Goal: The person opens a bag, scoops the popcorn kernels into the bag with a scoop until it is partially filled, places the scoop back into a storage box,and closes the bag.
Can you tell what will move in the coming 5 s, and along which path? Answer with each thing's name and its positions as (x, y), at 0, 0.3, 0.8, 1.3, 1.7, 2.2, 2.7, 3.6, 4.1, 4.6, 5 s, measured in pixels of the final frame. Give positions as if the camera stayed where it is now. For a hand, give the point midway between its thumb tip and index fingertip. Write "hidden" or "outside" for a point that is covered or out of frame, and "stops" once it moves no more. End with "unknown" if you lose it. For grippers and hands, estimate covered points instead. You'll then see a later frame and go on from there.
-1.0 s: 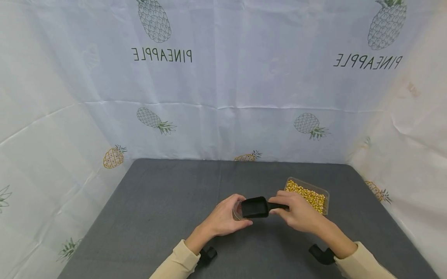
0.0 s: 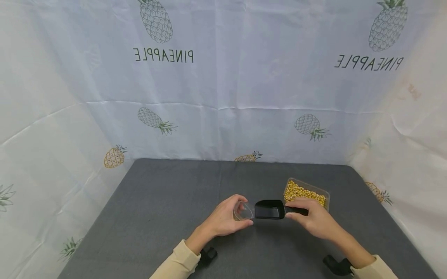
black plastic scoop: (275, 209) (280, 208) (291, 208) (302, 208) (308, 206) (317, 202) (324, 201) (328, 197) (325, 196) (321, 194) (316, 194)
right hand: (286, 213) (291, 211) (302, 212) (314, 211) (320, 211) (330, 209) (338, 206) (340, 201) (337, 199) (331, 198) (324, 198)

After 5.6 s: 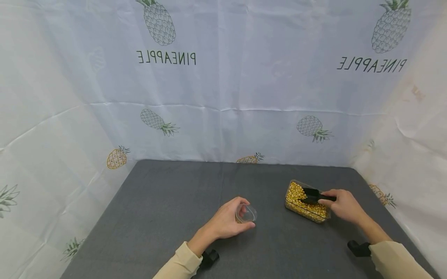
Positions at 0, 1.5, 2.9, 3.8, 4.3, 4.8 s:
black plastic scoop: (316, 196) (315, 193) (307, 196) (294, 200) (287, 204) (280, 206)
right hand: (322, 201) (326, 200) (318, 201) (306, 205) (299, 207) (291, 210)

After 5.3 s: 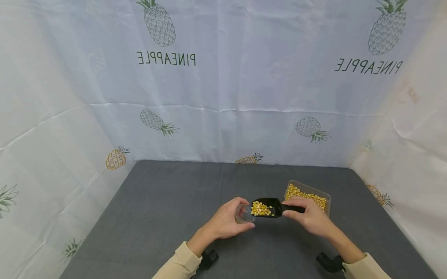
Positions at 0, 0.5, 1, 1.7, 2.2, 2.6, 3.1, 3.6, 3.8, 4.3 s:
black plastic scoop: (272, 208) (268, 209) (265, 209) (260, 210) stops
right hand: (284, 210) (280, 212) (275, 212) (268, 214) stops

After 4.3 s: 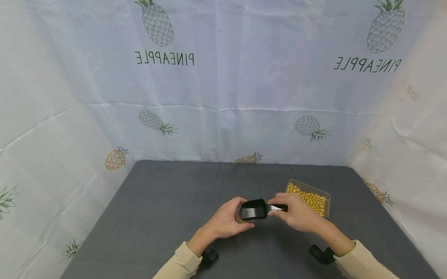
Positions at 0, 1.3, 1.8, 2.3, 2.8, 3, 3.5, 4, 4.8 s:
black plastic scoop: (258, 209) (278, 209) (291, 206) (306, 203) (317, 201) (321, 201) (325, 204) (323, 205) (318, 205)
right hand: (267, 214) (288, 211) (303, 208) (317, 206) (329, 205) (333, 206) (337, 207) (334, 210) (326, 210)

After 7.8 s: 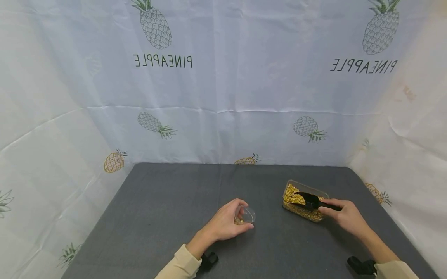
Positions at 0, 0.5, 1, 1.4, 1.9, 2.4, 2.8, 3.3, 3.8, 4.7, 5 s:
black plastic scoop: (314, 201) (312, 200) (308, 199) (304, 199) (296, 201) (288, 204) (282, 207) (274, 207) (268, 210) (261, 210) (259, 210)
right hand: (322, 208) (323, 206) (320, 204) (315, 204) (308, 206) (299, 208) (293, 209) (286, 210) (279, 213) (270, 213) (267, 214)

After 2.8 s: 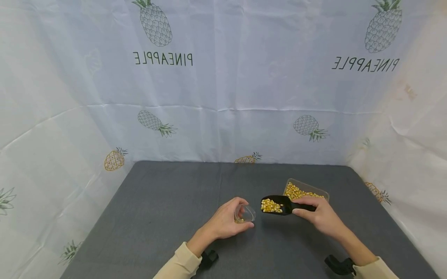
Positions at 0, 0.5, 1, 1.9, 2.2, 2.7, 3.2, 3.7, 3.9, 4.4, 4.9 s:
black plastic scoop: (282, 205) (274, 206) (268, 209) (262, 209) (259, 209) (256, 209) (255, 209) (255, 208) (255, 209) (255, 208) (259, 208)
right hand: (294, 208) (286, 209) (279, 211) (271, 212) (268, 212) (264, 213) (263, 213) (263, 212) (263, 212) (264, 212) (268, 212)

